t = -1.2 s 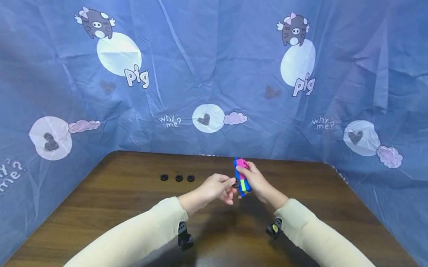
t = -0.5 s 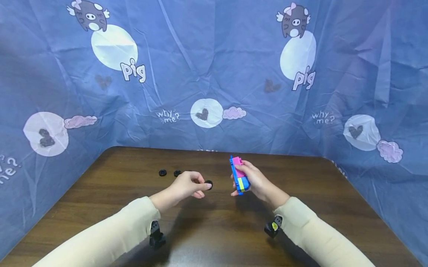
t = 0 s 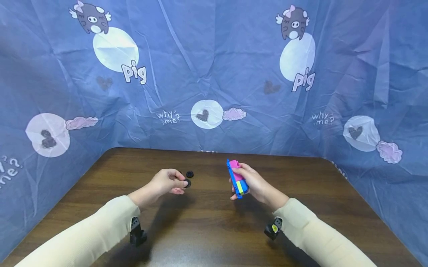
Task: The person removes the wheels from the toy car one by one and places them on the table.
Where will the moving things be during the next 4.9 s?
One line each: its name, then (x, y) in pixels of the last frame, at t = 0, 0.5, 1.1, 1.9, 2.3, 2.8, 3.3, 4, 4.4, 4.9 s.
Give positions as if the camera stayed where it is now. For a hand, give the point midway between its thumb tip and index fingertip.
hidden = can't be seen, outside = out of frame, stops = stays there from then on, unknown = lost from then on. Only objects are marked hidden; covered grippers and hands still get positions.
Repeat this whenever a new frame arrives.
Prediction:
pink and blue toy car: (237, 178) (237, 180) (230, 181) (229, 179) (227, 176) (223, 173) (220, 172) (217, 175) (216, 174) (217, 169)
black toy wheel: (187, 183) (164, 175) (151, 173) stops
left hand: (186, 180) (165, 172) (152, 170) (146, 170) (147, 166) (159, 158) (185, 164) (206, 170) (205, 169) (205, 165)
right hand: (229, 166) (229, 167) (225, 173) (226, 172) (225, 170) (224, 169) (221, 169) (217, 170) (221, 168) (222, 165)

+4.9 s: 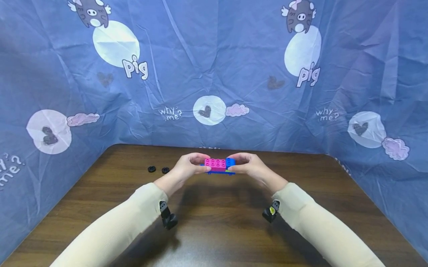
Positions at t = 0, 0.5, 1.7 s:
left hand: (208, 162) (210, 159) (215, 167)

